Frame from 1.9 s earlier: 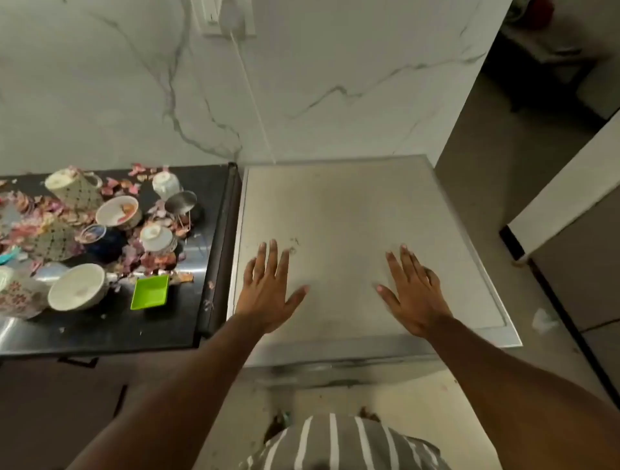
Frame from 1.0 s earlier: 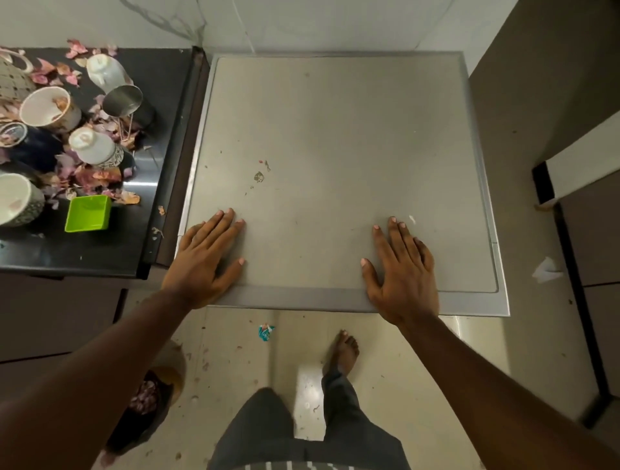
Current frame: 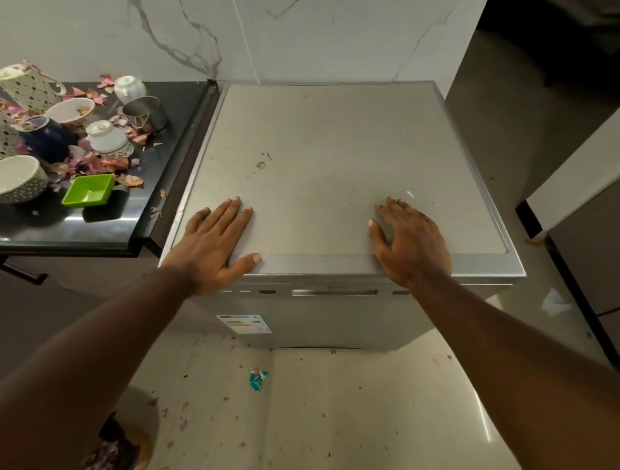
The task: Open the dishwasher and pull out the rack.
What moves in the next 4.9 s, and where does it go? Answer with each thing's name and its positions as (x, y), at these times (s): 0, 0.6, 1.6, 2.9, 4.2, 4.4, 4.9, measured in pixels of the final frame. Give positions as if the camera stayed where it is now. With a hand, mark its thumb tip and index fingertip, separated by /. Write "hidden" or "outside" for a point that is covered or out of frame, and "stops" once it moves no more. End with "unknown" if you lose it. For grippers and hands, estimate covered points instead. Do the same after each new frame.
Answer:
silver dishwasher door: (325, 315) (325, 315) (325, 315) (325, 315) (336, 360) (305, 368) (305, 368)
right hand: (374, 222)/(382, 204) (374, 223)/(383, 204) (373, 225)/(383, 205) (355, 306)/(358, 297) (361, 387)/(382, 415) (364, 345)/(411, 344) (310, 237)/(337, 200)

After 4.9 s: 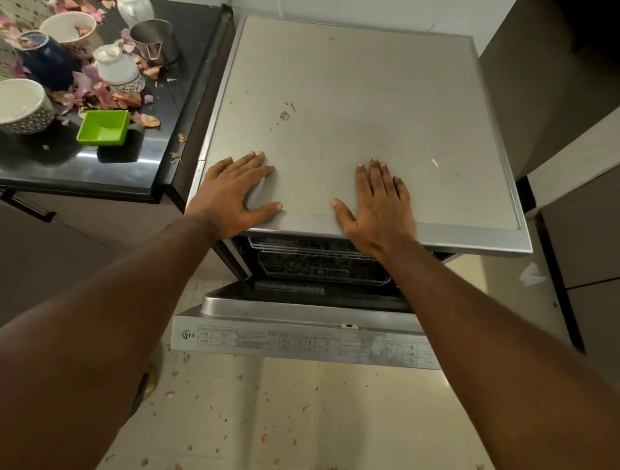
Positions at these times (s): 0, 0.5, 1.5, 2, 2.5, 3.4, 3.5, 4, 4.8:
silver dishwasher door: (325, 315) (325, 315) (329, 378) hidden hidden (321, 389) (320, 390) (320, 384) (320, 384)
left hand: (277, 203)/(269, 164) (278, 200)/(270, 165) (324, 458)/(322, 394) unknown
right hand: (337, 199)/(365, 164) (321, 243)/(332, 172) (317, 248)/(332, 177) unknown

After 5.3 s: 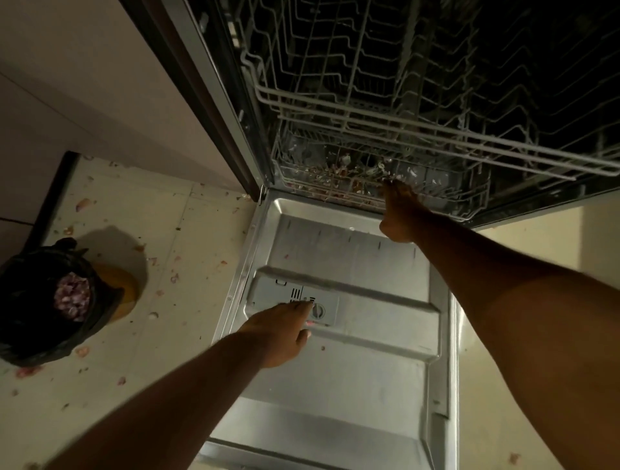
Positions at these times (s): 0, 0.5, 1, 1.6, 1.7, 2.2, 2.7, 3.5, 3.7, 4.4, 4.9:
lower wire dishwasher rack: (378, 170) (374, 217) (364, 286) (352, 314) (352, 320) (346, 337) stops
upper wire dishwasher rack: (421, 82) (421, 82) (421, 82) (421, 82) (421, 82) (428, 78) (417, 120) (403, 219) (403, 238) (392, 298) (398, 307)
left hand: (310, 329)/(312, 302) (354, 309)/(360, 259) (336, 423)/(350, 385) outside/(336, 419) (318, 447)/(338, 402) (350, 182)/(378, 95) (333, 254)/(341, 167) outside/(314, 358) outside/(302, 408) outside outside
right hand: (391, 225)/(385, 183) (374, 295)/(375, 268) (368, 404)/(359, 403) (343, 458)/(335, 429) (351, 448)/(341, 421) (461, 187)/(515, 105) (438, 262)/(480, 212) outside/(463, 387) outside/(456, 437) outside outside

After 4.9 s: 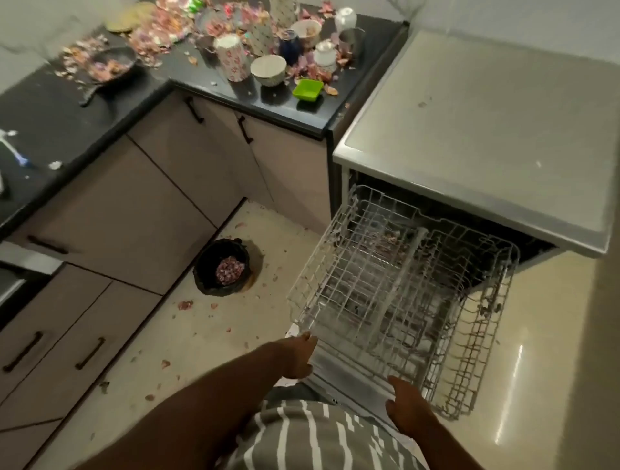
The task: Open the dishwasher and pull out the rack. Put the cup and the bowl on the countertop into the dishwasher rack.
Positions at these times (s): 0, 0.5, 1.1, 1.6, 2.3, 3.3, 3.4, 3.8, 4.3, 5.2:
small green square bowl: (308, 89) (308, 89) (308, 89) (308, 89) (308, 89) (310, 88) (312, 92) (338, 91) (379, 137) (431, 313)
left hand: (311, 365)/(312, 331) (284, 363)/(282, 331) (201, 324)/(205, 296) (173, 315)/(178, 288) (220, 231)/(228, 212) (300, 94)/(307, 82) (303, 95)/(309, 91) (320, 91)/(324, 86) (367, 132)/(370, 135) (388, 206)/(400, 215)
right hand: (389, 394)/(392, 369) (335, 359)/(341, 328) (236, 328)/(251, 296) (207, 305)/(219, 270) (248, 231)/(269, 209) (305, 84)/(311, 71) (308, 86)/(312, 72) (344, 79)/(342, 91) (368, 139)/(374, 135) (417, 314)/(416, 313)

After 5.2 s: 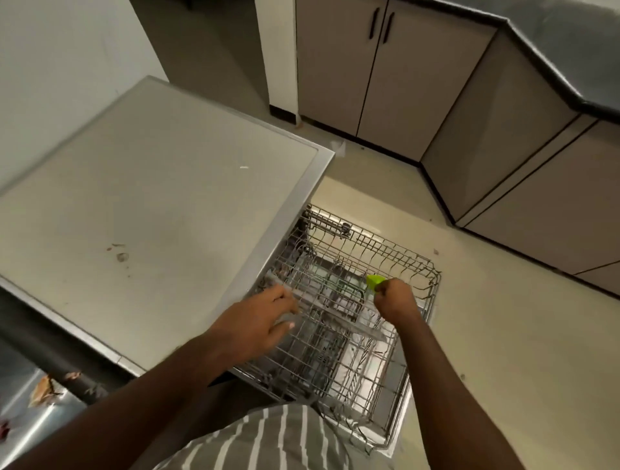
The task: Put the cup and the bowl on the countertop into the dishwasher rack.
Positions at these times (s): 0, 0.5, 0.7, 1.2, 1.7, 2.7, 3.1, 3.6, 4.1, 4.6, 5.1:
small green square bowl: (376, 282) (383, 275) (388, 273) stops
white cup with patterned rim: outside outside outside outside outside outside outside outside outside (155, 314) (280, 313)
steel cup with wire handle: outside outside outside outside outside outside outside outside outside (200, 240) (350, 265)
left hand: (294, 321)/(302, 306) (273, 348)/(280, 335) (264, 349)/(272, 335) (230, 343)/(242, 330) (71, 379)/(75, 363) outside outside outside outside (171, 335)/(145, 294) (289, 338)/(281, 288)
right hand: (382, 295)/(376, 295) (389, 289)/(391, 290) (390, 292)/(393, 288) (323, 282)/(320, 271) (132, 318)/(117, 307) (13, 410)/outside outside outside (20, 333)/(6, 346) (237, 298)/(223, 301) (363, 302)/(353, 303)

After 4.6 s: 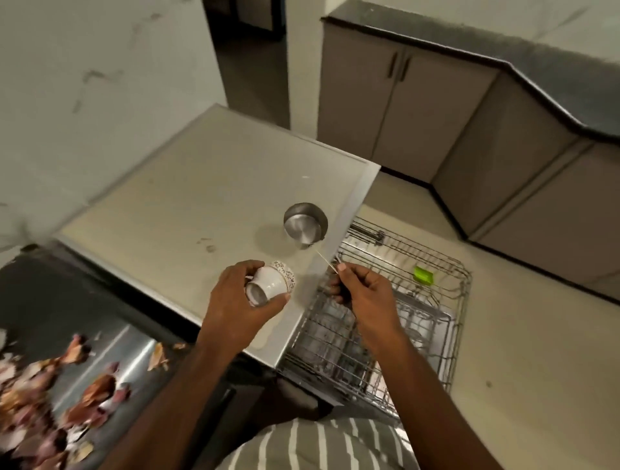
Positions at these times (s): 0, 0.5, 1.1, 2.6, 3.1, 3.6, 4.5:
white cup with patterned rim: (270, 283) (368, 286) (352, 292) (379, 269) (384, 249) (389, 247) (367, 258)
steel cup with wire handle: (305, 224) (403, 258) (401, 267) stops
left hand: (288, 298)/(263, 266) (375, 307)/(362, 268) (357, 314)/(343, 275) (368, 305)/(361, 266) (352, 314)/(349, 287) (354, 316)/(354, 296) (245, 327)/(238, 302)
right hand: (340, 268)/(331, 269) (422, 286)/(412, 288) (408, 270)/(407, 271) (370, 270)/(381, 268) (378, 255)/(383, 251) (386, 267)/(387, 254) (277, 283)/(261, 269)

